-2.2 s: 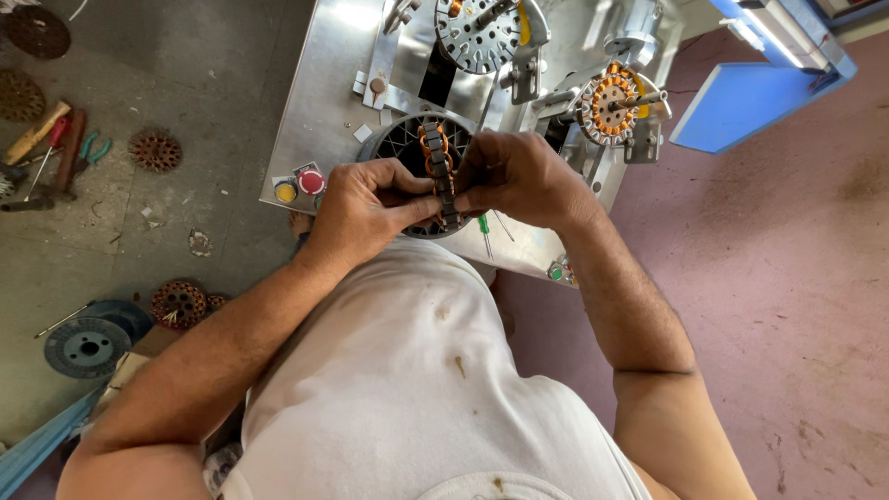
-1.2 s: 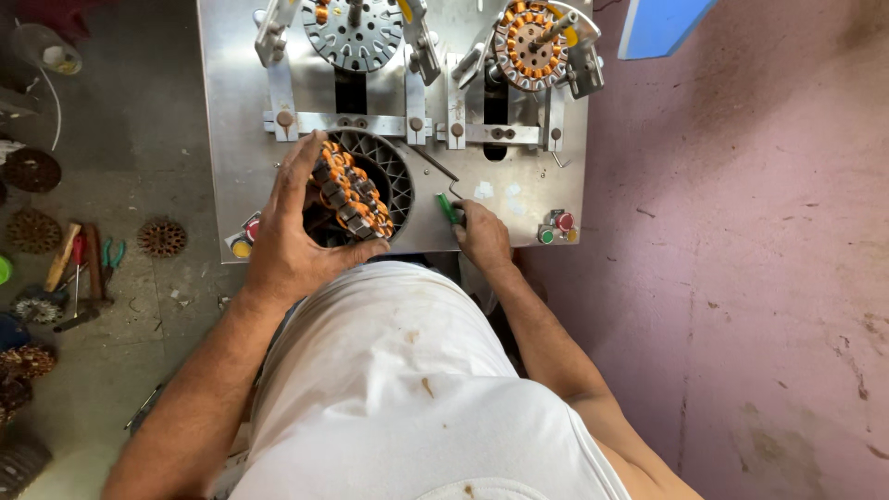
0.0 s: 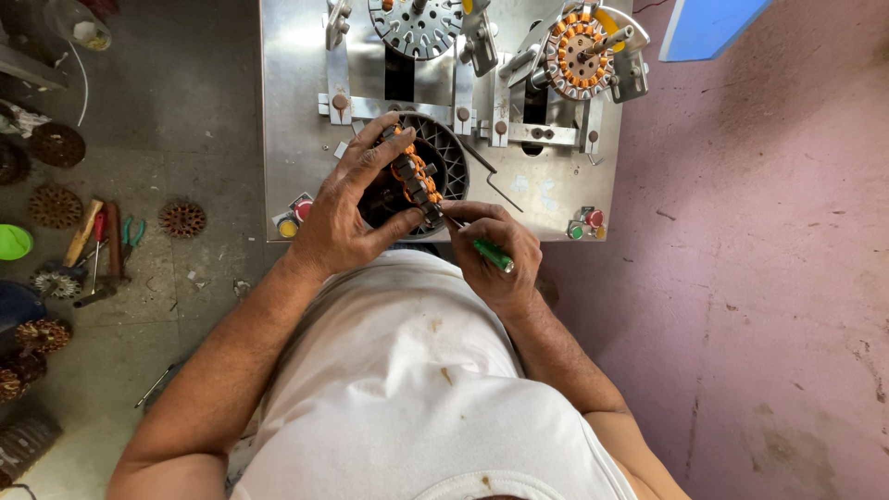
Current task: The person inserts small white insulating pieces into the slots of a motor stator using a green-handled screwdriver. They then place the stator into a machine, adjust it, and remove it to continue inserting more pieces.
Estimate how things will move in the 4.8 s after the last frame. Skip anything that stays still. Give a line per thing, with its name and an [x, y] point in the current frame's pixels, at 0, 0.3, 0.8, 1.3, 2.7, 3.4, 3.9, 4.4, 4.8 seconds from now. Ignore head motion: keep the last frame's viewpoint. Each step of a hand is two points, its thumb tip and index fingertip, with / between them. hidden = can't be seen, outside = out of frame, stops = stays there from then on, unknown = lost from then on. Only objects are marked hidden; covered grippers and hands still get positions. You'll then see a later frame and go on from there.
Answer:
green-handled screwdriver: [481, 246] [488, 198] [503, 213] [498, 220] [494, 178] [484, 190] [510, 208] [528, 179] [515, 179]
left hand: [425, 218]/[409, 135] [426, 221]/[410, 144] [422, 216]/[406, 141] [424, 217]/[407, 141] [456, 226]/[409, 219] [446, 224]/[405, 217] [466, 245]/[445, 226] [558, 196]/[570, 170] [561, 170]/[572, 140]
right hand: [449, 221]/[471, 223] [448, 199]/[478, 185] [461, 209]/[495, 199] [455, 210]/[486, 208] [459, 182]/[486, 160] [445, 194]/[471, 172] [505, 229]/[502, 205] [518, 203]/[522, 188] [530, 208]/[533, 196]

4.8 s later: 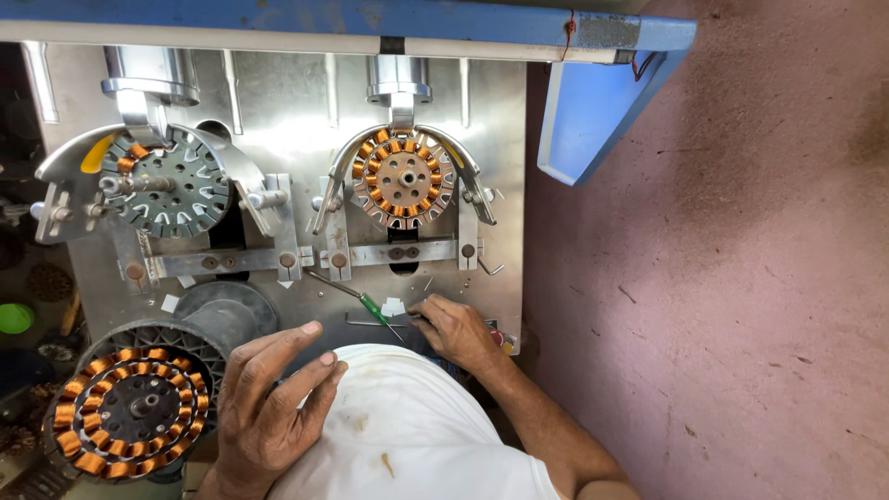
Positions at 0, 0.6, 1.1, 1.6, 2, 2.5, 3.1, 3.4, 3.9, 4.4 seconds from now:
white plastic bag: hidden hidden hidden [483, 410] [483, 410] [483, 410] [411, 327] [374, 279] [377, 264] [379, 254]
left hand: [344, 371]/[325, 356] [345, 363]/[330, 344] [331, 391]/[315, 379] outside/[311, 491] [329, 499]/[337, 483] [277, 475]/[283, 456] [220, 491]/[218, 472] [213, 477]/[213, 456] [236, 492]/[235, 470] outside/[228, 481]
right hand: [414, 326]/[415, 311] [415, 326]/[417, 312] [412, 332]/[416, 319] [379, 428]/[390, 412] [364, 469]/[378, 451] [379, 338]/[388, 324] [379, 286]/[383, 274] [358, 255]/[357, 244] [368, 258]/[368, 247] [375, 250]/[376, 250]

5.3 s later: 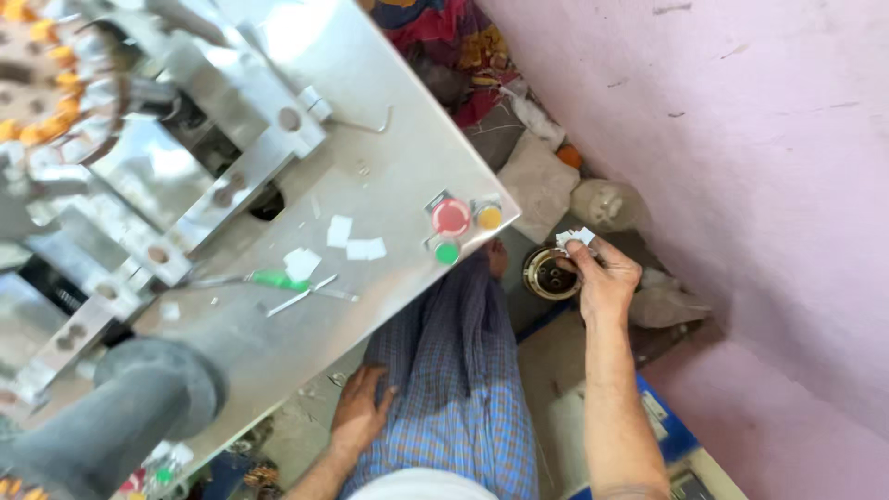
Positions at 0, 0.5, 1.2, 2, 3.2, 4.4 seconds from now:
black stator with copper windings: [19, 489] [19, 489] [19, 489] [19, 489] [19, 489] [406, 218]
bunch of small white insulating pieces: [575, 240] [613, 183] [607, 195] [609, 171] stops
single small white insulating piece: hidden hidden hidden hidden [591, 153] [381, 250]
left hand: [392, 389]/[386, 370] [434, 368]/[425, 351] [459, 329]/[448, 315] [514, 236]/[503, 222] [594, 160]/[581, 147] [364, 278]/[308, 217]
right hand: [572, 243]/[576, 232] [608, 188]/[612, 169] [611, 197]/[616, 181] [637, 163]/[627, 150] [605, 174]/[600, 157] [392, 255]/[383, 246]

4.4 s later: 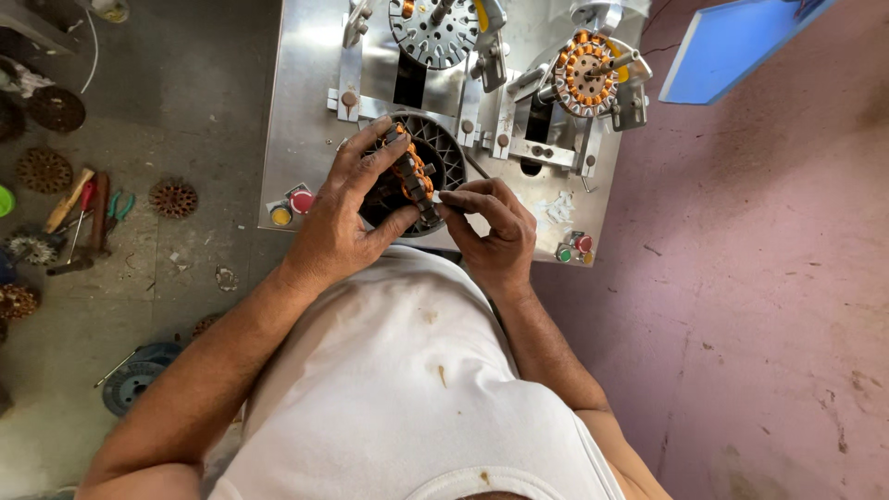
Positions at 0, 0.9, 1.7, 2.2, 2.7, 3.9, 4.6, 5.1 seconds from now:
green-handled screwdriver: [499, 208] [499, 208] [499, 208] [499, 208] [499, 208] [499, 208] [499, 208] [495, 189]
single small white insulating piece: [438, 197] [426, 191] [426, 191] [422, 184] [423, 179] hidden hidden hidden
left hand: [420, 216]/[405, 138] [409, 208]/[404, 144] [407, 205]/[402, 146] [413, 207]/[397, 126] [405, 197]/[381, 162] [416, 196]/[406, 179] [391, 186]/[378, 142] [444, 237]/[402, 110]
right hand: [442, 205]/[446, 194] [437, 200]/[435, 193] [432, 197]/[435, 195] [426, 191]/[429, 178] [439, 179]/[434, 167] [433, 185]/[437, 171] [495, 184]/[497, 176] [488, 213]/[489, 199]

